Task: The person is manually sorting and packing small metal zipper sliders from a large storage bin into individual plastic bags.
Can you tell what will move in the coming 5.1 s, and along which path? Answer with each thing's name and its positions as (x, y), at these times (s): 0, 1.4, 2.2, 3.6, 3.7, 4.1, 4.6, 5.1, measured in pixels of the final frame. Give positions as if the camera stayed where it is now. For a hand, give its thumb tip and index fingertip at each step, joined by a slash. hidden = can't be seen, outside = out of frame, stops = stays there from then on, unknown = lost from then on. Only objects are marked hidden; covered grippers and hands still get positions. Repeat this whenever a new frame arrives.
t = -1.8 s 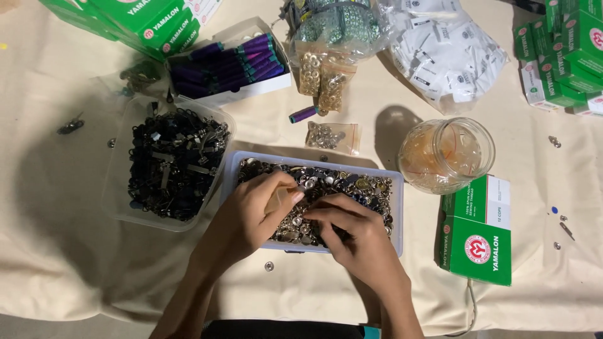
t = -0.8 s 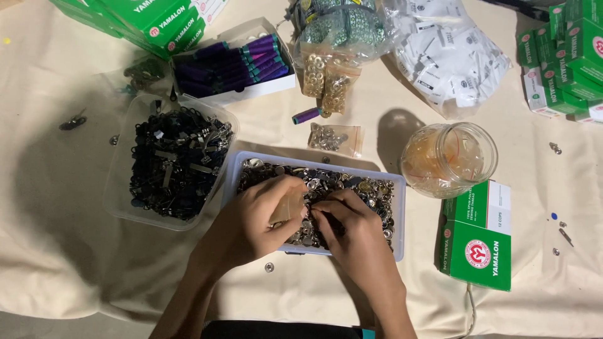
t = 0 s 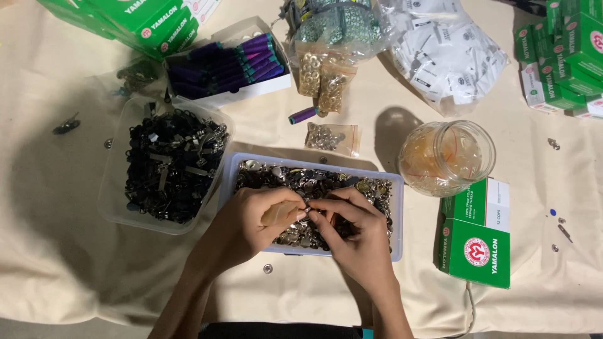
small clear zip bag: (280, 212) (280, 210) (282, 212) (287, 219) (287, 217) (286, 221) (292, 217) (272, 175)
left hand: (301, 216)/(298, 214) (303, 210)/(310, 198) (302, 218)/(313, 207) (309, 240)/(316, 204) (304, 237)/(314, 198) (310, 243)/(313, 202) (309, 231)/(313, 203) (262, 181)/(288, 164)
right hand: (311, 215)/(309, 202) (313, 215)/(312, 204) (310, 225)/(307, 206) (312, 225)/(309, 214) (320, 227)/(309, 207) (307, 233)/(310, 225) (317, 223)/(315, 221) (295, 228)/(295, 213)

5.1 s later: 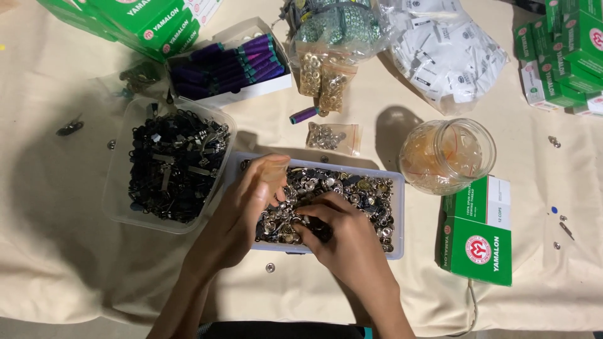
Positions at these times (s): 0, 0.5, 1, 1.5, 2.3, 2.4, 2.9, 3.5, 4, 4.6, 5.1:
small clear zip bag: (273, 173) (275, 176) (285, 176) (289, 182) (284, 202) (285, 200) (285, 199) (290, 208) (269, 182) (280, 184) (290, 182)
left hand: (264, 179)/(288, 163) (268, 182)/(284, 160) (280, 182)/(292, 164) (289, 187)/(298, 175) (302, 215)/(307, 171) (302, 215)/(305, 169) (304, 220)/(299, 176) (312, 223)/(309, 222) (256, 168)/(277, 156) (289, 189)/(290, 174) (300, 192)/(301, 186)
right hand: (296, 226)/(296, 211) (333, 209)/(324, 203) (304, 216)/(304, 198) (303, 211)/(302, 204) (306, 216)/(309, 200) (303, 218)/(306, 198) (316, 213)/(322, 193) (328, 211)/(329, 203) (303, 215)/(301, 201) (322, 207)/(323, 202) (315, 196)/(314, 177)

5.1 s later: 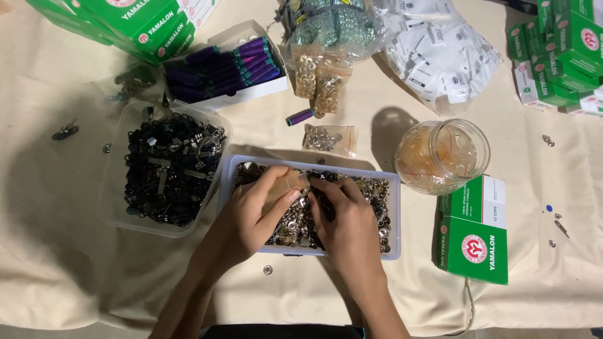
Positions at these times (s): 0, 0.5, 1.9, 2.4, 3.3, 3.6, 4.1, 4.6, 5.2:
small clear zip bag: (286, 185) (286, 188) (290, 208) (282, 183) (250, 173) (251, 175) (238, 179) (230, 186) (240, 181)
left hand: (297, 194)/(298, 188) (295, 196)/(299, 190) (307, 225)/(313, 190) (281, 190)/(301, 175) (239, 185)/(256, 155) (240, 185)/(259, 158) (235, 189)/(242, 159) (202, 193)/(244, 161) (208, 185)/(247, 153)
right hand: (311, 197)/(311, 178) (312, 200)/(312, 196) (319, 213)/(311, 200) (324, 212)/(317, 207) (271, 228)/(271, 216) (308, 221)/(307, 199) (252, 221)/(249, 209) (274, 219)/(267, 205) (283, 215)/(286, 208)

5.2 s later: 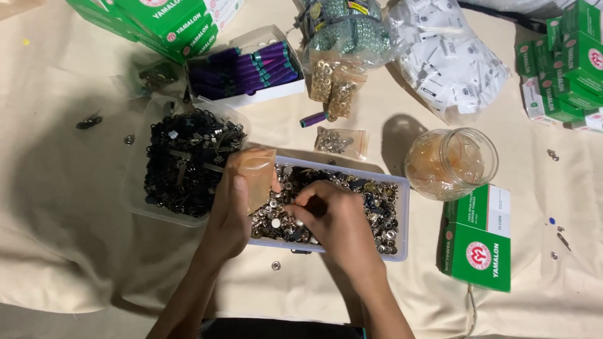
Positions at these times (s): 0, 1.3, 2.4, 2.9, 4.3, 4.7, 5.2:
small clear zip bag: (255, 175) (261, 176) (260, 175) (262, 175) (277, 182) (291, 184) (284, 179)
left hand: (226, 178)/(262, 149) (247, 173)/(273, 154) (243, 167)/(273, 155) (247, 170)/(274, 154) (296, 190)/(282, 158) (291, 188)/(286, 171) (293, 185)/(292, 187)
right hand: (293, 211)/(296, 205) (265, 230)/(263, 226) (269, 226)/(277, 224) (313, 207)/(310, 197) (317, 211)/(311, 198) (337, 217)/(332, 202) (293, 264)/(314, 246)

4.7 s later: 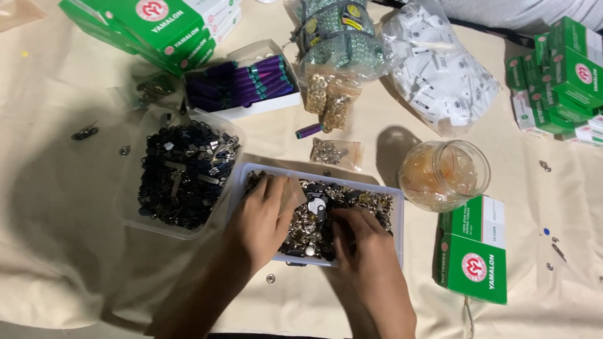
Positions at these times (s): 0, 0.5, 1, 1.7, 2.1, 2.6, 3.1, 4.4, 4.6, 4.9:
small clear zip bag: (291, 195) (284, 191) (291, 208) (307, 217) (292, 195) (291, 191) (297, 206) (303, 207) (299, 204) (299, 202)
left hand: (290, 199)/(286, 182) (292, 196)/(292, 198) (311, 217)/(304, 187) (321, 233)/(316, 204) (310, 209)/(299, 193) (302, 201)/(306, 182) (309, 212)/(312, 201) (319, 226)/(321, 202) (314, 214)/(320, 195) (316, 206)/(321, 197)
right hand: (336, 229)/(331, 214) (291, 277)/(312, 259) (329, 222)/(342, 230) (328, 212)/(328, 205) (359, 204)/(361, 203) (332, 216)/(316, 206) (329, 219)/(325, 205) (337, 230)/(339, 204) (338, 223)/(341, 207) (330, 225)/(330, 211)

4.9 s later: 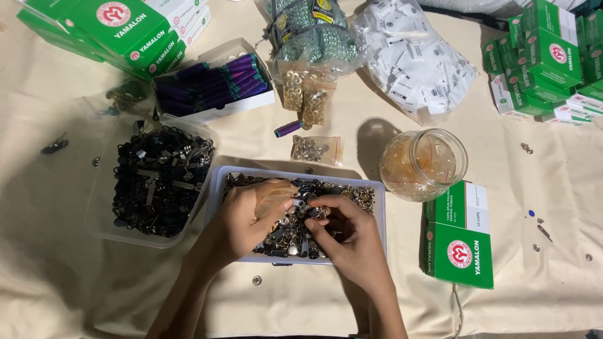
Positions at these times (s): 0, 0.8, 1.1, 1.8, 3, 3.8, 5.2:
small clear zip bag: (274, 200) (273, 193) (281, 201) (287, 198) (281, 196) (280, 189) (280, 186)
small silver metal piece: (318, 213) (323, 202) (327, 201) (322, 196) hidden hidden hidden
left hand: (291, 203)/(297, 193) (286, 197)/(296, 185) (289, 208)/(302, 195) (300, 199)/(300, 196) (302, 209)/(297, 189) (297, 193)/(288, 198) (285, 187)/(290, 196)
right hand: (309, 221)/(308, 207) (340, 215)/(325, 195) (336, 212)/(333, 194) (329, 203)/(321, 199) (302, 221)/(312, 204) (290, 225)/(305, 206) (332, 207)/(326, 201)

